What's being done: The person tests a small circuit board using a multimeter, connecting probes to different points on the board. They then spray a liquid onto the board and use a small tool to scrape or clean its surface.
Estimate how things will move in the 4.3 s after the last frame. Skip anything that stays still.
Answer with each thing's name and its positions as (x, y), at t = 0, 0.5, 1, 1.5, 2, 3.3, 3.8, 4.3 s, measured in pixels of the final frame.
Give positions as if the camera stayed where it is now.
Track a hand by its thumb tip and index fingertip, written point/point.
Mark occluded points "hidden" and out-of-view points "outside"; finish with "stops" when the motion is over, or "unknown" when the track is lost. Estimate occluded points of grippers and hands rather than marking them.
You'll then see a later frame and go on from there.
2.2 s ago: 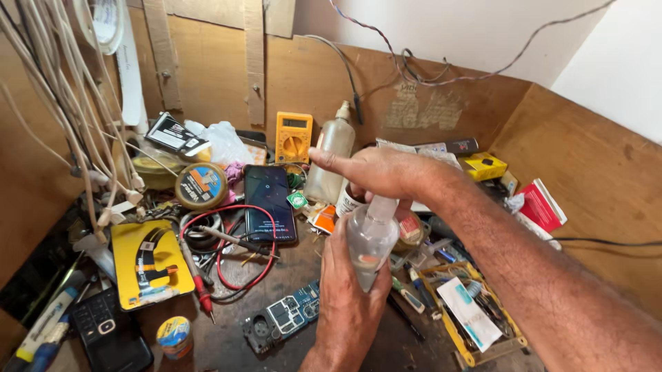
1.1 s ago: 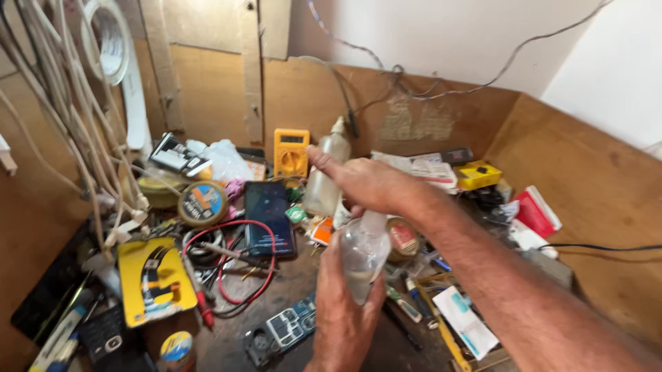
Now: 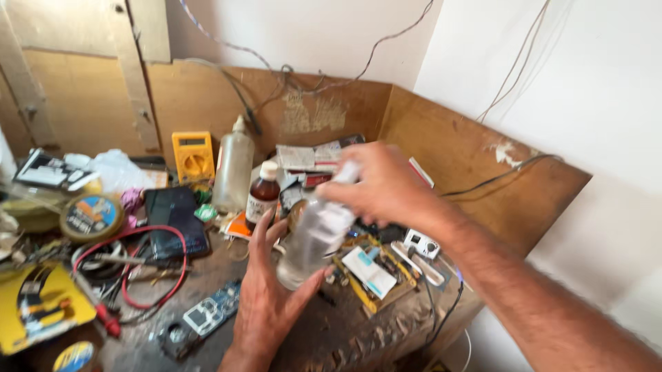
clear spray bottle with pink label: (319, 229) (419, 134) (414, 138) (406, 151) (421, 173) (427, 179) (428, 181) (424, 176)
left hand: (325, 270)/(262, 211) (304, 255)/(260, 224) (301, 259)/(269, 233) (301, 259)/(274, 233) (299, 259)/(274, 235) (297, 258)/(274, 232) stops
right hand: (325, 189)/(339, 183) (436, 97)/(448, 108) (426, 106)/(438, 113) (418, 117)/(429, 125) (430, 137)/(443, 145) (431, 146)/(470, 127) (443, 152)/(476, 132) (434, 142)/(448, 131)

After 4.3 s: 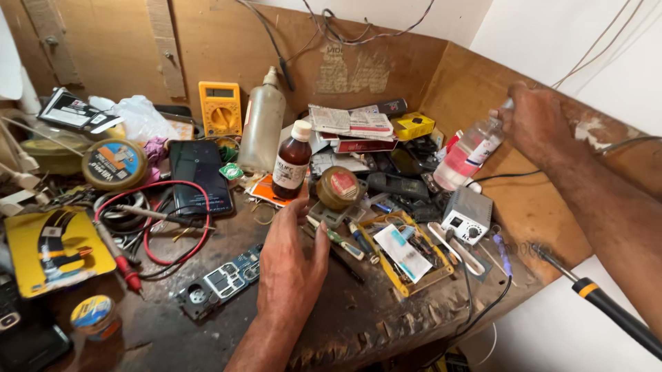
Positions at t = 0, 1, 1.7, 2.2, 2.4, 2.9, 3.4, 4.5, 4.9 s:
green and white toothbrush: (335, 237) (335, 237) (335, 237) (335, 237) (325, 232) (327, 221) (291, 246) (260, 258) (265, 258)
small blue phone circuit board: (224, 279) (224, 279) (224, 279) (243, 268) (247, 257) (243, 252) (240, 254) (244, 254) (246, 254)
left hand: (321, 228)/(303, 200) (321, 228)/(304, 200) (290, 230)/(276, 204) (247, 287)/(231, 244) (249, 274)/(232, 237) (248, 269)/(225, 229) (246, 272)/(223, 228) (248, 273)/(225, 229) (250, 274)/(229, 231)
right hand: (492, 112)/(511, 100) (493, 130)/(540, 95) (356, 234)/(368, 230) (334, 259)/(345, 256) (331, 245)/(342, 239) (336, 233)/(347, 226) (290, 250)/(292, 230) (278, 269)/(266, 238) (287, 272)/(270, 242)

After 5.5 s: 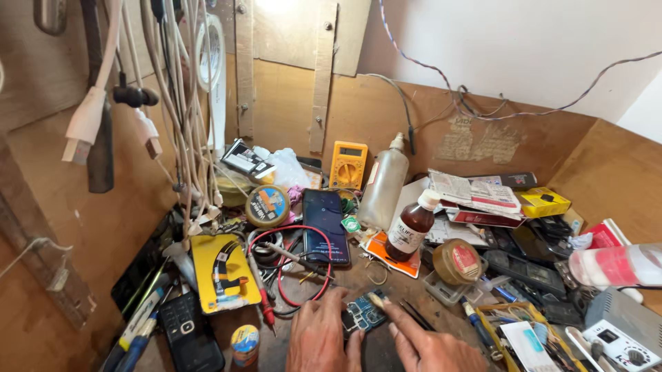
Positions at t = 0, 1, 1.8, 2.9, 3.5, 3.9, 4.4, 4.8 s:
green and white toothbrush: (391, 314) (386, 325) (389, 312) (377, 321) (377, 317) (380, 321) (360, 335) (358, 333)
left hand: (356, 339)/(344, 287) (356, 336)/(343, 289) (355, 338)/(341, 291) (356, 339)/(331, 282) (351, 347)/(330, 291) (347, 346)/(328, 294) (345, 346)/(326, 293) (345, 349)/(321, 288)
right hand: (390, 339)/(377, 300) (389, 343)/(378, 301) (386, 340)/(373, 305) (379, 345)/(365, 309) (379, 330)/(373, 301) (370, 344)/(361, 307) (370, 348)/(356, 309) (365, 343)/(351, 301)

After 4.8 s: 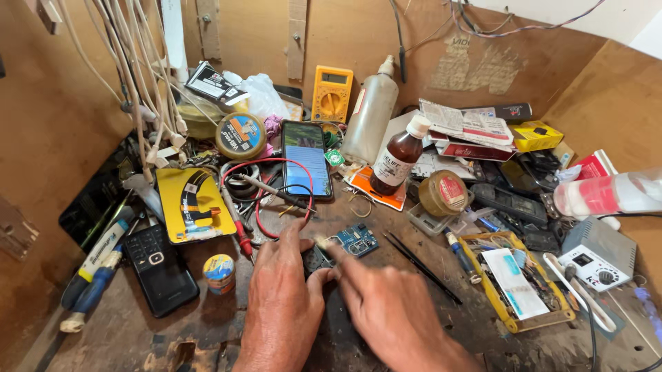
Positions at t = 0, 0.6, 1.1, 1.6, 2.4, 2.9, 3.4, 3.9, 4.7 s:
green and white toothbrush: (338, 259) (372, 248) (378, 232) (380, 239) (383, 238) (381, 234) (375, 237) (375, 235) (374, 231)
small blue phone circuit board: (339, 245) (333, 250) (339, 227) stops
left hand: (325, 275)/(301, 218) (329, 273)/(302, 213) (334, 240)/(322, 200) (336, 238)/(325, 204) stops
right hand: (346, 269)/(332, 231) (370, 275)/(360, 240) (378, 241)/(377, 221) (379, 252)/(376, 231) (377, 252)/(374, 229) (373, 249)/(367, 224) (372, 249)/(367, 226) (371, 250)/(370, 226) (372, 246)/(367, 219)

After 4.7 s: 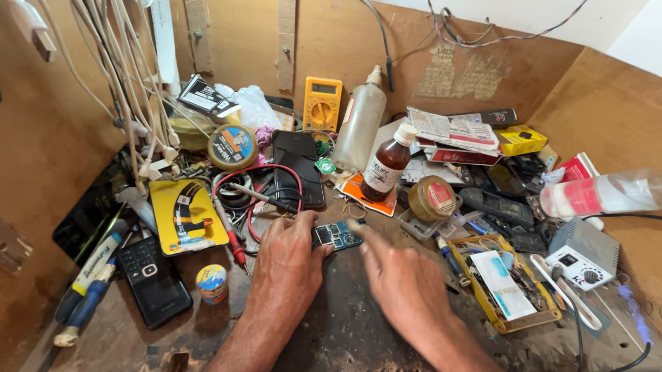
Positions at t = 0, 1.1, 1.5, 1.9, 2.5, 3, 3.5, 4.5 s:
green and white toothbrush: (365, 237) (363, 235) (351, 248) (365, 245) (354, 247) (347, 249) (354, 263) (368, 249)
right hand: (363, 251)/(358, 225) (364, 245)/(361, 224) (359, 258)/(356, 231) (364, 259)/(360, 232) (355, 252)/(350, 233) (351, 256)/(343, 234) (363, 271)/(355, 242) (369, 262)/(367, 244)

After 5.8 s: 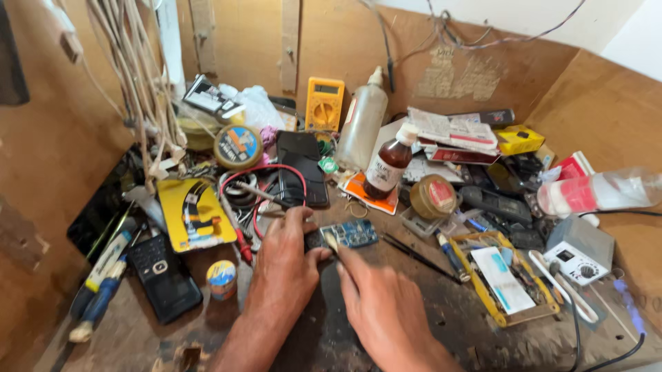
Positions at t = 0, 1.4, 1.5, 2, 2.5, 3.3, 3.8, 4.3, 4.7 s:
green and white toothbrush: (342, 256) (365, 242) (355, 239) (373, 245) (361, 244) (397, 264) (371, 248) (369, 242) (363, 247)
right hand: (346, 257)/(344, 242) (354, 255)/(352, 239) (352, 256)/(351, 238) (359, 263)/(361, 252) (355, 266)/(353, 248) (394, 248)/(377, 244) (363, 259)/(362, 245) (355, 248)/(355, 238) (361, 246)/(363, 236)

